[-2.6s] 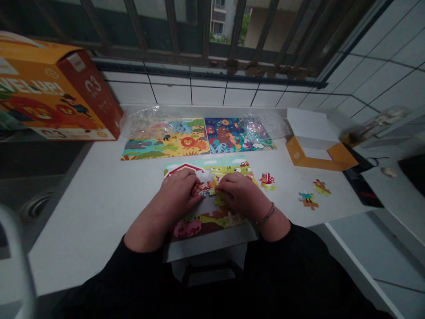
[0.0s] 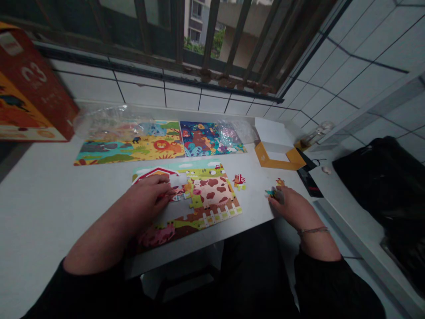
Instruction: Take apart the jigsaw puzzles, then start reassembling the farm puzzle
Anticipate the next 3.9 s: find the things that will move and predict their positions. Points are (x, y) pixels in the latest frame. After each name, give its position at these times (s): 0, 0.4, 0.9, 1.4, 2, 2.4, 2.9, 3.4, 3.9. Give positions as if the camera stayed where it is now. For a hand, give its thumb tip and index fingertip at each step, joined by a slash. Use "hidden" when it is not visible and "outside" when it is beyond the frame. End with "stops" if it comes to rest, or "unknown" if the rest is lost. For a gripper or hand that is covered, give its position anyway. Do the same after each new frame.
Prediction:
teal overalls puzzle piece: (271, 194) (271, 195) (269, 193) (185, 208) (181, 207) (183, 204) stops
left hand: (173, 195)/(173, 200) (166, 191)/(170, 197) (166, 192)/(167, 199) (168, 193)/(169, 198) (168, 193)/(169, 197) (172, 201)/(173, 201) (174, 203)/(175, 205) (177, 209)/(175, 205) (166, 200)/(169, 197)
right hand: (272, 198)/(272, 191) (276, 204)/(272, 190) (269, 202)/(271, 189) (190, 222)/(184, 209) (187, 219)/(181, 208) (188, 219)/(182, 208) (203, 208)/(194, 207) (200, 211)/(194, 216) (223, 194)/(216, 191)

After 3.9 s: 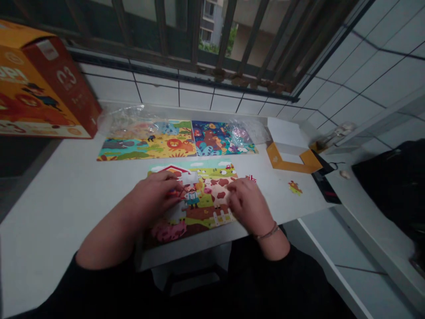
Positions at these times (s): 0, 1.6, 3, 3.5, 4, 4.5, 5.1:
red barn puzzle piece: (251, 179) (258, 177) (198, 180) (196, 176) stops
yellow-green and brown puzzle piece: (295, 187) (295, 187) (295, 187) (293, 186) (291, 185) (277, 186) (264, 187)
left hand: (178, 196)/(180, 194) (166, 191)/(160, 190) (192, 194)/(195, 184) (193, 192)/(194, 184) (193, 193)/(194, 182) (192, 192)/(194, 182) (172, 186)/(172, 187)
right hand: (233, 193)/(226, 191) (259, 183)/(263, 182) (204, 183)/(201, 184) (280, 189)/(280, 184) (290, 190)/(297, 181) (277, 193)/(279, 182) (263, 194)/(265, 183)

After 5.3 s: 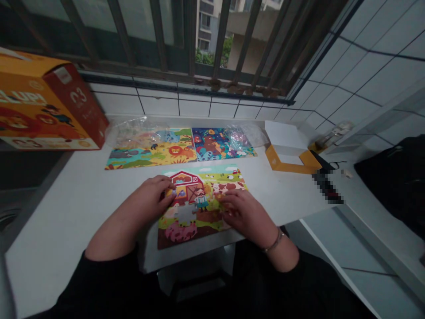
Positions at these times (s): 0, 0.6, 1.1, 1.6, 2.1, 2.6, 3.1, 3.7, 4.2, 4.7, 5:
yellow-green and brown puzzle piece: (220, 198) (181, 216) (181, 215) (181, 215) hidden hidden hidden hidden hidden hidden hidden
left hand: (175, 193)/(176, 191) (177, 198)/(177, 192) (177, 206)/(177, 191) (178, 205)/(177, 191) (180, 200)/(178, 187) (189, 200)/(188, 184) (192, 203)/(188, 183) (192, 199)/(189, 181) unknown
right hand: (223, 212)/(221, 201) (188, 226)/(183, 215) (187, 225)/(182, 215) (196, 219)/(186, 210) (194, 219)/(186, 206) (189, 216)/(192, 190) (210, 198)/(212, 178) (214, 183)/(214, 168) (242, 159)/(240, 165) (233, 150)/(234, 159) (235, 153)/(237, 162)

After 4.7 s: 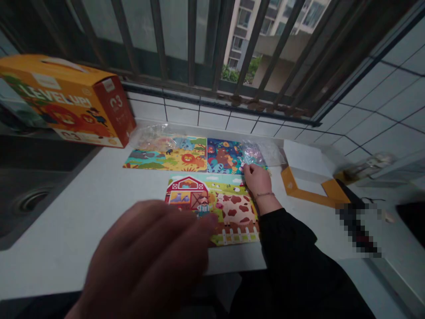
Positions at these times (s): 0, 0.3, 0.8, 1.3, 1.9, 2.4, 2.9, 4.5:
left hand: (185, 218)/(193, 210) (161, 178)/(160, 185) (167, 181)/(165, 189) (169, 181)/(165, 184) (170, 182)/(166, 184) (172, 181)/(165, 182) (179, 177)/(172, 173) (189, 179)/(179, 171)
right hand: (246, 165)/(246, 175) (248, 169)/(248, 179) (244, 171)/(243, 177) (242, 172)/(243, 173) (241, 175)/(242, 171) (240, 175)/(240, 171) unknown

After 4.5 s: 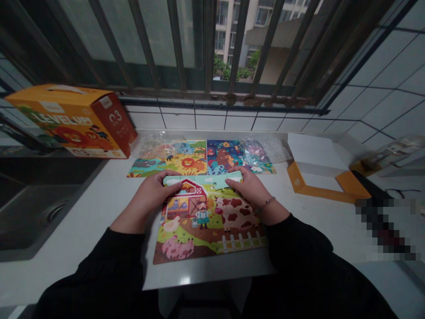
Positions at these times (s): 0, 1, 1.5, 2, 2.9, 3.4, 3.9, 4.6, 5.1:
bunch of sky and barn roof puzzle pieces: hidden hidden hidden hidden (203, 178) (205, 178) (206, 178) (211, 183) (208, 180)
left hand: (186, 184)/(179, 177) (187, 182)/(179, 174) (188, 184)/(179, 175) (185, 181)/(176, 173) (202, 180)/(192, 172) (206, 180)/(201, 171) (204, 179)/(198, 174) (215, 192)/(210, 183) (208, 186)/(201, 179)

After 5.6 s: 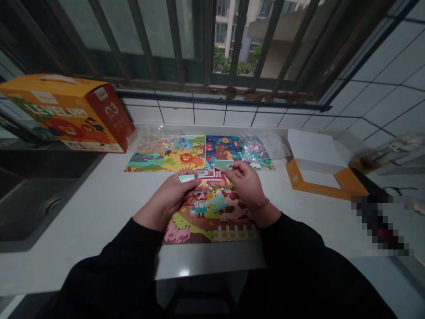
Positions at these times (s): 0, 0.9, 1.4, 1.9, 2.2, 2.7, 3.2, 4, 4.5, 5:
bunch of sky and barn roof puzzle pieces: (205, 175) (208, 179) (208, 179) (209, 178) (209, 182) (212, 177) (209, 182) (222, 177) (232, 180) (228, 182)
left hand: (202, 180)/(196, 173) (214, 190)/(208, 181) (211, 188)/(206, 179) (201, 170)/(207, 174) (204, 173)/(210, 178) (212, 183)/(210, 177) (207, 189)/(208, 175) (205, 183)/(208, 171) (216, 210)/(217, 196) (204, 184)/(204, 181)
right hand: (223, 170)/(230, 171) (220, 170)/(229, 180) (221, 171)/(227, 177) (215, 178)/(222, 176) (208, 190)/(211, 183) (214, 179)/(221, 174) (214, 187)/(210, 178) (219, 181)/(215, 173) (229, 184)/(227, 176) (227, 189)/(225, 178)

